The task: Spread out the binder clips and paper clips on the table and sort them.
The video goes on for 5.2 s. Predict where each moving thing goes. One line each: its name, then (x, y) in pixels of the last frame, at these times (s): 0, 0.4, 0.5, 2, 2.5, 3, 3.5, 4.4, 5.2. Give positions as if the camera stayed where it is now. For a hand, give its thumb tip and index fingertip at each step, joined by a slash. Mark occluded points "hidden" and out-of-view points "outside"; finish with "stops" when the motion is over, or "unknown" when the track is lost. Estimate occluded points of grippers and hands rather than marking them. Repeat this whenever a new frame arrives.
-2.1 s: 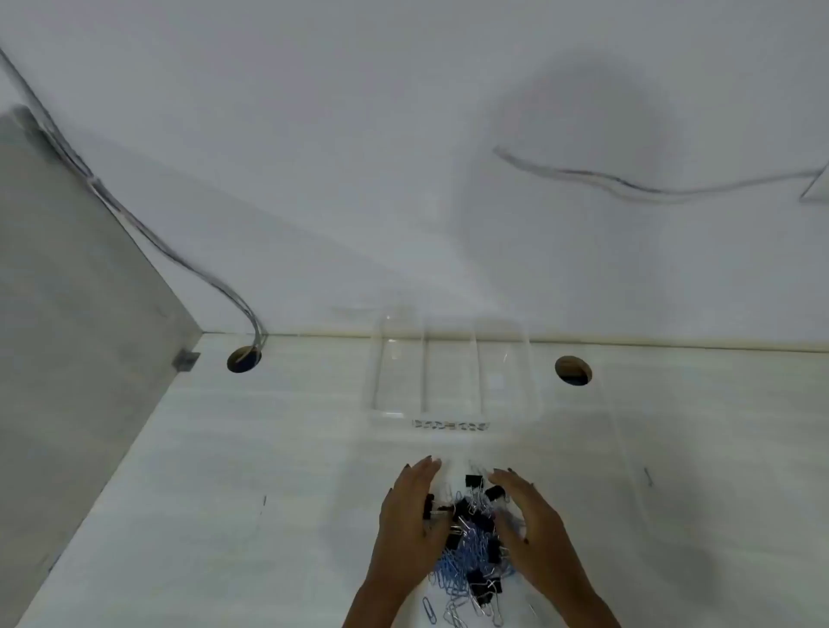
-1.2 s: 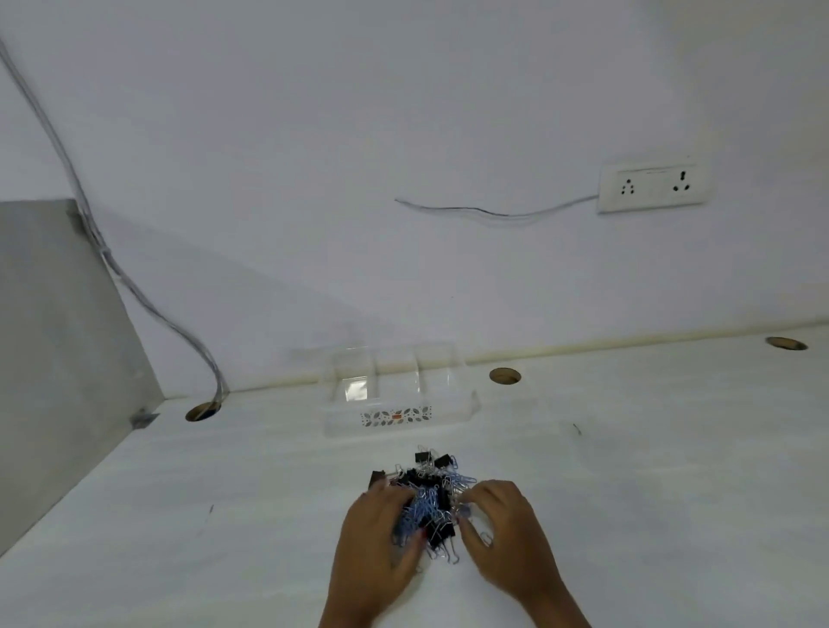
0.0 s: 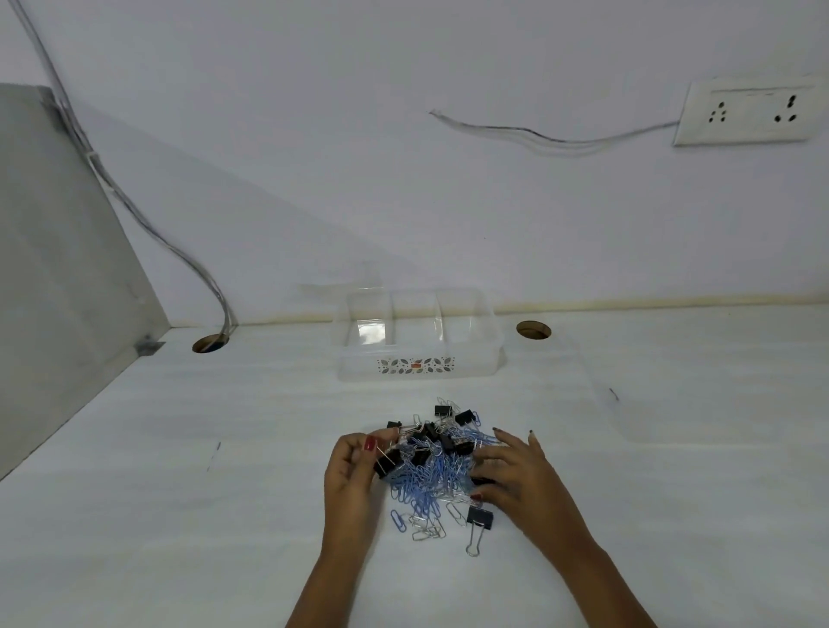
black binder clip: (387, 462) (368, 468) (372, 469) (332, 478) (276, 492) stops
black binder clip: (394, 427) (394, 427) (394, 427) (394, 427) (394, 427) (394, 427) (394, 427) (394, 427) (325, 449)
black binder clip: (482, 480) (505, 494) (513, 499) (542, 466) hidden hidden hidden (562, 459) (562, 459)
black binder clip: (479, 517) (479, 517) (479, 517) (479, 517) (479, 517) (517, 485) (527, 482) (543, 477) (543, 477)
black binder clip: (465, 417) (465, 417) (465, 417) (465, 417) (465, 417) (465, 417) (465, 417) (549, 438) (545, 447)
left hand: (375, 444)/(379, 447) (364, 450)/(375, 447) (368, 451)/(381, 447) (336, 497)/(334, 469) (406, 496)/(412, 473) (432, 459)/(424, 455) (414, 463)/(419, 462) (371, 443)/(376, 411) (313, 455)/(325, 445)
right hand: (468, 486)/(467, 475) (496, 458)/(497, 465) (500, 454)/(507, 468) (539, 474)/(537, 467) (488, 497)/(498, 471) (524, 473)/(517, 473) (493, 430)/(486, 415) (545, 429)/(542, 421) (454, 409)/(438, 402)

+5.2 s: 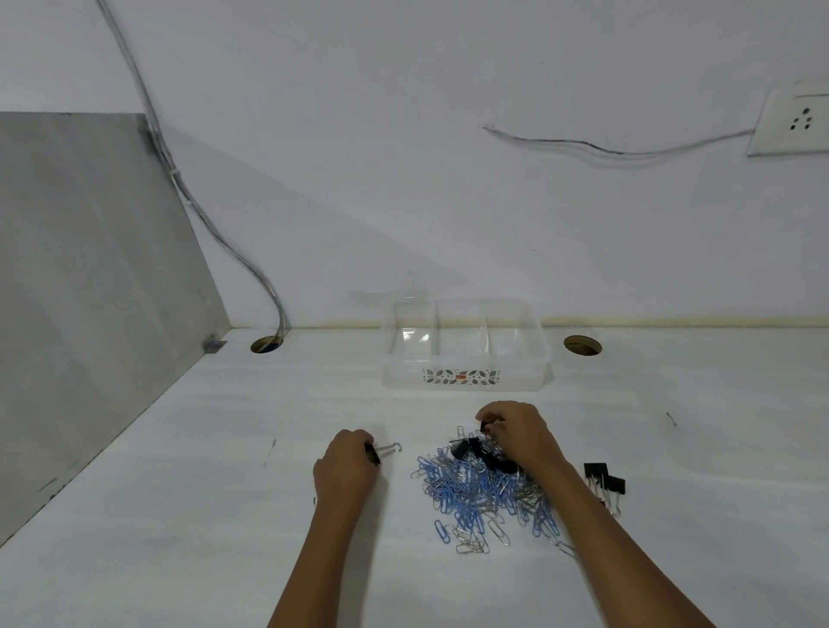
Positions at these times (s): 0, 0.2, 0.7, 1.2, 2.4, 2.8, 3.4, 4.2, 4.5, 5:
black binder clip: hidden hidden (458, 445) (464, 442) hidden (369, 449) stops
black binder clip: hidden hidden hidden hidden (457, 451) (457, 451) (454, 457) (450, 456) (451, 453) (378, 427)
black binder clip: (487, 425) (501, 428) (607, 457) (612, 470) hidden hidden hidden hidden hidden hidden
black binder clip: hidden hidden hidden hidden (495, 460) (504, 463) (526, 440) (607, 476) (624, 485) (624, 485)
left hand: (361, 458)/(372, 449) (379, 457)/(385, 429) (463, 441)/(456, 440) (466, 436)/(460, 436) (384, 430)/(381, 412) (464, 447)/(459, 438) (449, 426)/(448, 430) (456, 454)/(455, 446) (459, 449)/(459, 443) (390, 421)/(387, 416)
right hand: (499, 424)/(483, 415) (515, 421)/(502, 415) (617, 453)/(604, 446) (580, 488)/(572, 455) (483, 459)/(478, 451) (517, 472)/(505, 457) (542, 439)/(542, 428) (599, 445)/(600, 434) (629, 455)/(633, 436) (523, 467)/(514, 464)

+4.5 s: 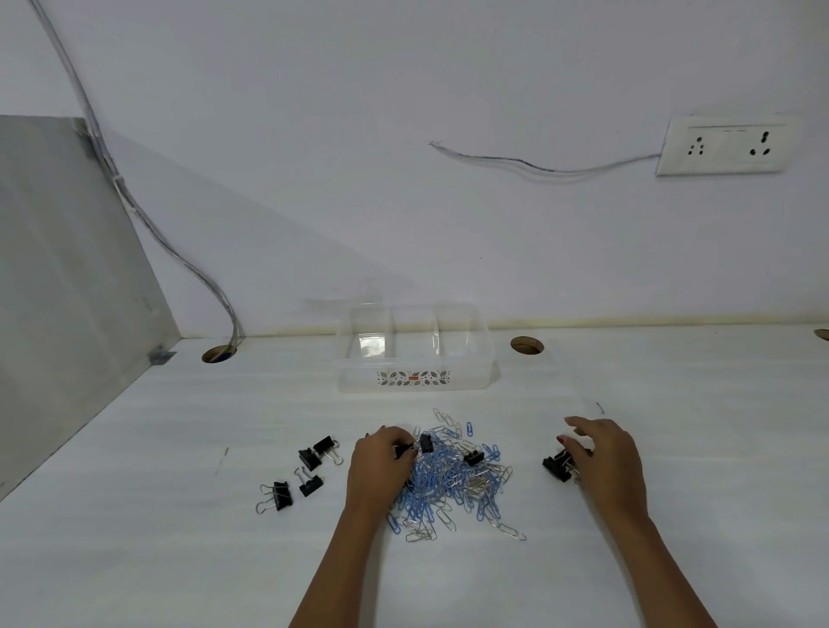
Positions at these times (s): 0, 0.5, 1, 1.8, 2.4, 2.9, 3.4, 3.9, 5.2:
black binder clip: (281, 495) (281, 495) (281, 495) (281, 495) (281, 495) (281, 495) (248, 511) (253, 489) (253, 489)
black binder clip: (403, 449) (331, 427) (309, 437) (273, 452) stops
black binder clip: (426, 443) (426, 443) (426, 443) (424, 446) (417, 440) (325, 440) (295, 434) stops
black binder clip: (474, 457) (474, 457) (478, 437) (540, 437) (544, 443) stops
left hand: (411, 445)/(412, 440) (343, 421)/(341, 417) (295, 439)/(295, 425) (438, 446)/(432, 440) (432, 444)/(427, 437) (316, 449)/(320, 447) (224, 453)/(219, 439) (255, 444)/(255, 426) (335, 453)/(329, 442)
right hand: (563, 441)/(566, 424) (470, 459)/(463, 456) (479, 441)/(472, 441) (547, 452)/(541, 431) (509, 469)/(497, 459) (489, 475)/(475, 465) (486, 475)/(474, 463) (477, 477)/(472, 456) (457, 473)/(459, 445)

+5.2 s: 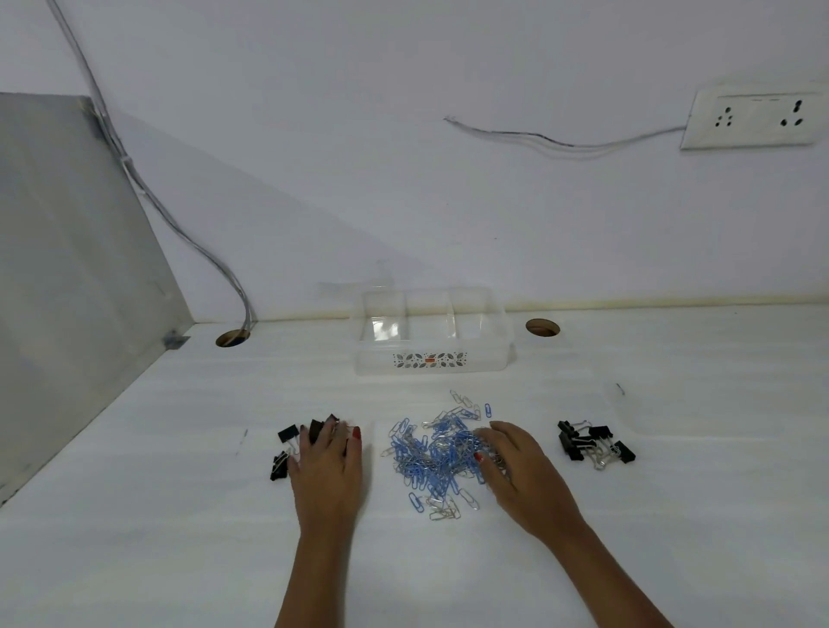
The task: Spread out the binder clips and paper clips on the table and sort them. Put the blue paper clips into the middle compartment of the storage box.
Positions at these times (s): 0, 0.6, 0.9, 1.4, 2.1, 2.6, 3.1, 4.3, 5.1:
clear plastic storage box: (430, 331) (430, 331) (430, 331) (430, 331) (430, 331) (430, 331) (430, 331) (446, 358) (442, 361)
pile of blue and silver paper clips: (438, 460) (440, 459) (447, 461) (457, 467) (457, 468) (457, 468) (446, 460) (445, 469) (467, 462)
handful of blue paper clips: hidden hidden hidden hidden hidden hidden hidden (451, 461) (470, 419)
left hand: (353, 434)/(346, 423) (391, 444)/(376, 407) (426, 420)/(410, 393) (419, 411)/(416, 397) (442, 396)/(463, 398) (447, 489)/(442, 416) (413, 423)/(413, 404) (427, 385)/(417, 376) (426, 435)/(425, 423)
right hand: (478, 453)/(478, 426) (476, 433)/(475, 408) (454, 409)/(451, 390) (494, 418)/(473, 400) (496, 391)/(472, 382) (501, 520)/(484, 423) (455, 464)/(461, 412) (444, 463)/(430, 451) (445, 424)/(446, 416)

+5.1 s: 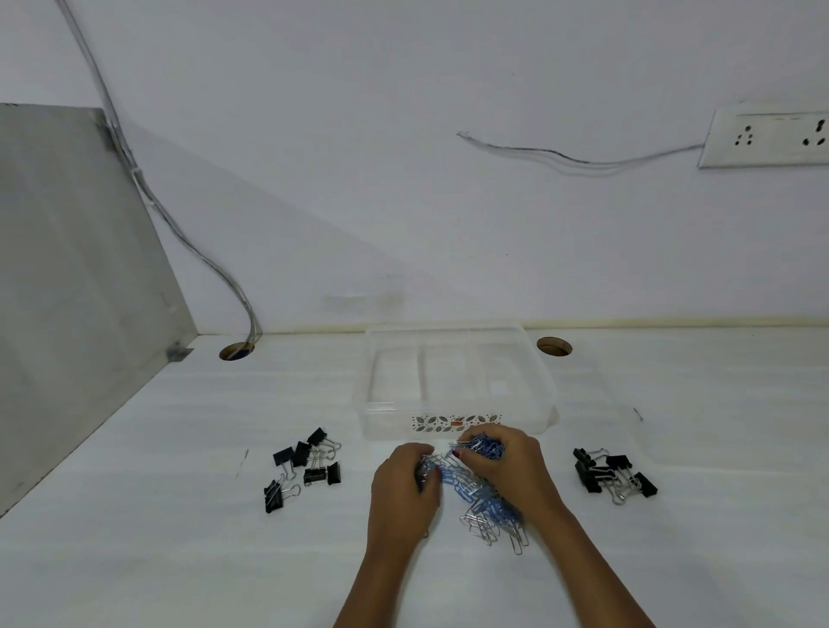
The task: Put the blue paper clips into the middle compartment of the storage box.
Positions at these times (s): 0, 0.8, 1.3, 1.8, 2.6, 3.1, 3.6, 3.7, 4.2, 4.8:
pile of blue and silver paper clips: (479, 492) (485, 501) (485, 501) (445, 499) (499, 500) (499, 500) (499, 500) (475, 499) (439, 501) (433, 521)
handful of blue paper clips: (483, 447) (446, 351) (445, 390) stops
left hand: (436, 462)/(436, 449) (427, 461)/(432, 450) (431, 463)/(445, 451) (395, 447)/(408, 433) (523, 532)/(481, 444) (517, 512)/(485, 453) (431, 453)/(423, 436) (429, 463)/(417, 438) (403, 477)/(397, 454) (404, 477)/(403, 460)
right hand: (457, 452)/(458, 443) (433, 366)/(427, 361) (487, 403)/(470, 398) (424, 501)/(435, 460) (499, 384)/(488, 401) (425, 366)/(433, 371) (501, 463)/(504, 450) (475, 495)/(484, 464) (411, 509)/(422, 463) (438, 536)/(421, 498)

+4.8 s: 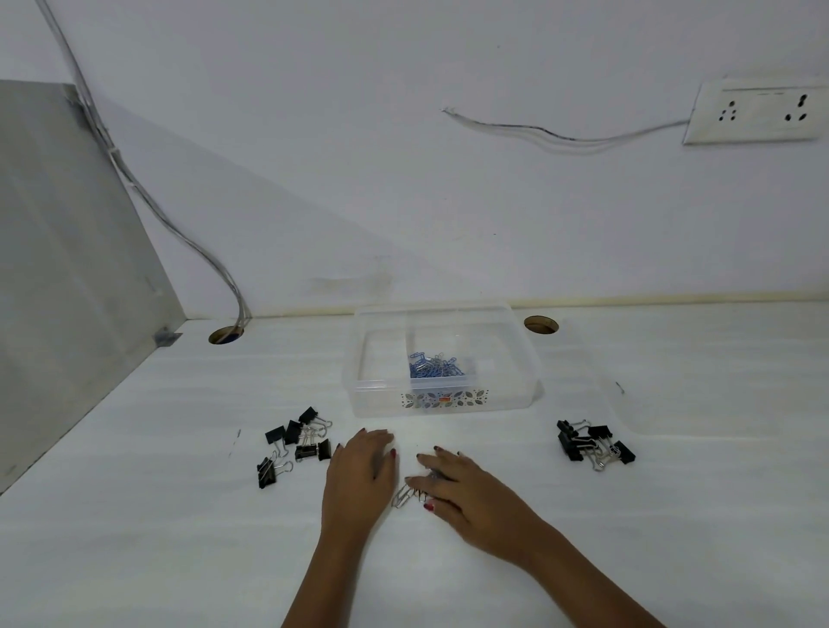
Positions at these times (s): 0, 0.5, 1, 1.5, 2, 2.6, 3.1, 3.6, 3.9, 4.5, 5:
pile of blue and silver paper clips: (421, 489) (496, 479) (496, 479) (477, 463) (407, 477) (433, 367) stops
left hand: (393, 450)/(392, 435) (411, 457)/(400, 427) (411, 455)/(400, 427) (408, 449)/(401, 431) (389, 428)/(393, 412) (402, 459)/(408, 445) (398, 459)/(408, 445) (399, 463)/(407, 441) (398, 466)/(405, 443) (400, 461)/(406, 443) (395, 464)/(407, 453)
right hand: (426, 503)/(410, 470) (474, 412)/(474, 396) (437, 342)/(431, 336) (476, 456)/(490, 432) (403, 496)/(388, 479) (464, 422)/(463, 411) (439, 343)/(428, 336) (450, 492)/(448, 443) (497, 495)/(475, 474) (496, 439)/(493, 426) (441, 341)/(434, 338)

